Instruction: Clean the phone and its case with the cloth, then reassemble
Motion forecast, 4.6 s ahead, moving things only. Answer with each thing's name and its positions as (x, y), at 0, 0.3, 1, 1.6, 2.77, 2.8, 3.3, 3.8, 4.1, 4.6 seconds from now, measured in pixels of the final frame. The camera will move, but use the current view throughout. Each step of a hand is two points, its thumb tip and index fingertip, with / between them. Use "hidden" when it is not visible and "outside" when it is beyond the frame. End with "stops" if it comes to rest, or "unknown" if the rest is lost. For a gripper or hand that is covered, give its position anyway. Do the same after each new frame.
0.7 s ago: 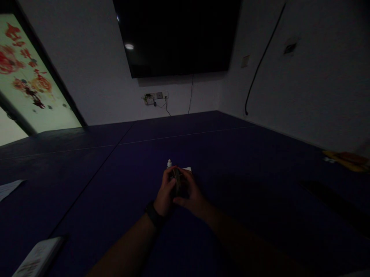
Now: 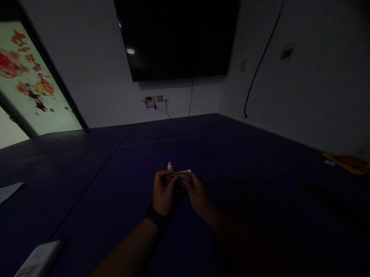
black smartphone: (180, 179) (184, 179) (186, 178) (185, 178) (177, 190) (176, 192) (174, 197) (179, 202) (178, 201) (180, 207)
white phone case: (180, 177) (184, 177) (185, 176) (184, 177) (175, 190) (174, 192) (172, 197) (176, 202) (175, 201) (176, 207)
left hand: (176, 177)/(171, 175) (178, 179)/(173, 178) (178, 183)/(177, 179) (177, 183)/(177, 182) (164, 179)/(172, 184) (164, 178)/(171, 184) (167, 177)/(172, 187) (173, 179)/(176, 192) (169, 176)/(173, 191) (171, 180)/(175, 198)
right hand: (182, 180)/(181, 175) (182, 180)/(183, 177) (183, 181)/(189, 174) (181, 181)/(185, 174) (177, 202)/(172, 180) (175, 208)/(171, 181) (170, 226)/(171, 186) (170, 228)/(178, 190) (168, 226)/(175, 189) (166, 229)/(178, 195)

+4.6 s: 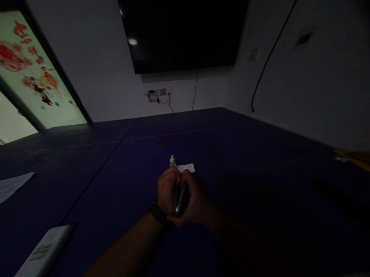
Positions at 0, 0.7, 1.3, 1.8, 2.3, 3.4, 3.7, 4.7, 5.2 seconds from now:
black smartphone: (182, 199) (179, 195) (181, 202) (194, 186) (193, 196) (195, 199) stops
white phone case: (178, 199) (175, 195) (177, 201) (169, 196) (157, 195) (163, 194) (159, 198) (168, 206) (168, 206)
left hand: (174, 173)/(177, 190) (172, 170)/(174, 186) (177, 172)/(177, 189) (161, 159)/(162, 177) (158, 160)/(155, 173) (166, 164)/(169, 177) (167, 171)/(168, 177) (173, 182)/(174, 178) (173, 182)/(171, 182)
right hand: (168, 219)/(181, 188) (165, 214)/(177, 187) (160, 217)/(182, 194) (186, 196)/(193, 183) (183, 167)/(190, 169) (180, 183)/(192, 174) (183, 186)/(193, 177) (192, 195)/(203, 192) (189, 201)/(200, 194)

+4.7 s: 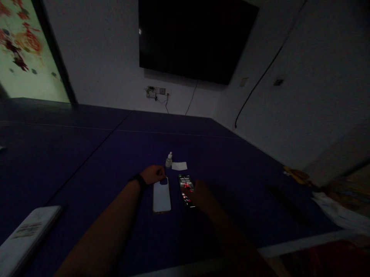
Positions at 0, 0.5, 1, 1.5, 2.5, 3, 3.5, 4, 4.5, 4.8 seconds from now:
white dropper cap: (170, 155) (170, 155) (170, 155) (170, 155) (170, 155) (167, 154) (182, 141) (182, 152) stops
left hand: (165, 176)/(166, 172) (166, 176)/(163, 176) (165, 177)/(162, 177) (165, 175)/(161, 177) (163, 167)/(162, 165) (167, 164)/(166, 159) stops
right hand: (182, 188)/(191, 186) (179, 193)/(188, 188) (189, 170)/(191, 168) (181, 163)/(182, 161) (173, 155)/(172, 150) (165, 155)/(162, 153) (181, 140)/(178, 138) (180, 151)/(182, 152) stops

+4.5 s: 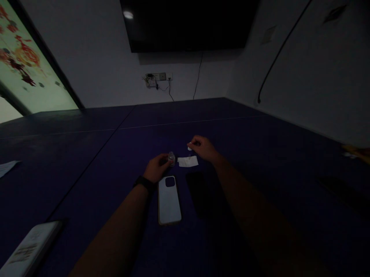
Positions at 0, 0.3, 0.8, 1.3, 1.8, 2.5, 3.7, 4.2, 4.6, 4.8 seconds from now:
white cleaning cloth: (188, 162) (188, 162) (188, 162) (188, 162) (188, 162) (188, 162) (188, 162) (187, 161) (201, 156) (201, 159)
white dropper cap: (190, 148) (189, 148) (189, 142) (188, 145) (186, 140) (176, 141) (171, 152) stops
left hand: (172, 160)/(171, 156) (172, 161)/(171, 156) (172, 161)/(172, 157) (172, 161)/(172, 157) (172, 161)/(172, 156) (173, 162)/(173, 157) (168, 156)/(168, 152) (161, 157)/(157, 167) (162, 186)/(156, 190) (161, 183)/(160, 188)
right hand: (186, 143)/(192, 146) (185, 144)/(191, 147) (186, 139)/(192, 144) (185, 141)/(192, 147) (186, 136)/(189, 140) (176, 139)/(175, 139) (184, 141)/(184, 140) (190, 154)/(191, 151) (204, 152)/(204, 153) (205, 156)/(206, 156)

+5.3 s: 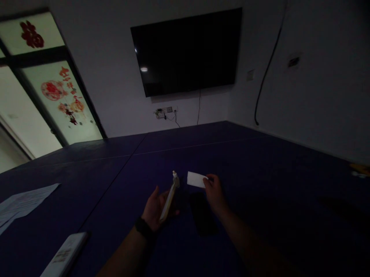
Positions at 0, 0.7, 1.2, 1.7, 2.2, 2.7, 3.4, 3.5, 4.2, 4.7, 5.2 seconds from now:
white phone case: (168, 202) (180, 210) (182, 216) (179, 213) (179, 213) (178, 213) (179, 214) (178, 214) (178, 214) (178, 214) (177, 211)
white cleaning cloth: (197, 180) (183, 185) (177, 191) (177, 200) (178, 197) (177, 200) (178, 199) (176, 205) (177, 203) (176, 205) (177, 202)
left hand: (163, 186)/(175, 191) (168, 194)/(183, 194) (170, 195)/(183, 192) (170, 196)/(181, 193) (169, 194)/(182, 193) (169, 195)/(182, 196) (167, 195)/(180, 197) stops
right hand: (203, 177)/(205, 176) (191, 194)/(182, 186) (181, 204)/(168, 196) (180, 208)/(168, 202) (180, 206)/(170, 199) (176, 208)/(170, 202) (178, 208)/(170, 203) (177, 212)/(167, 207) (178, 211)/(170, 206) stops

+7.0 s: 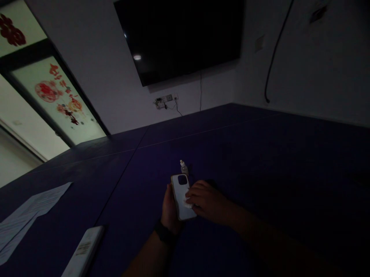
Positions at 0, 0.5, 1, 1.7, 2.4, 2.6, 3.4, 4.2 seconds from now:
white cleaning cloth: (188, 199) (188, 202) (188, 204) (188, 203) (185, 210) (186, 200) (186, 207) (192, 208)
right hand: (190, 209)/(185, 207) (191, 208)/(186, 207) (191, 207)/(186, 206) (194, 212)/(187, 206) (190, 221)/(182, 208) (186, 215)/(180, 202) (192, 216)/(182, 210) (197, 212)/(186, 204)

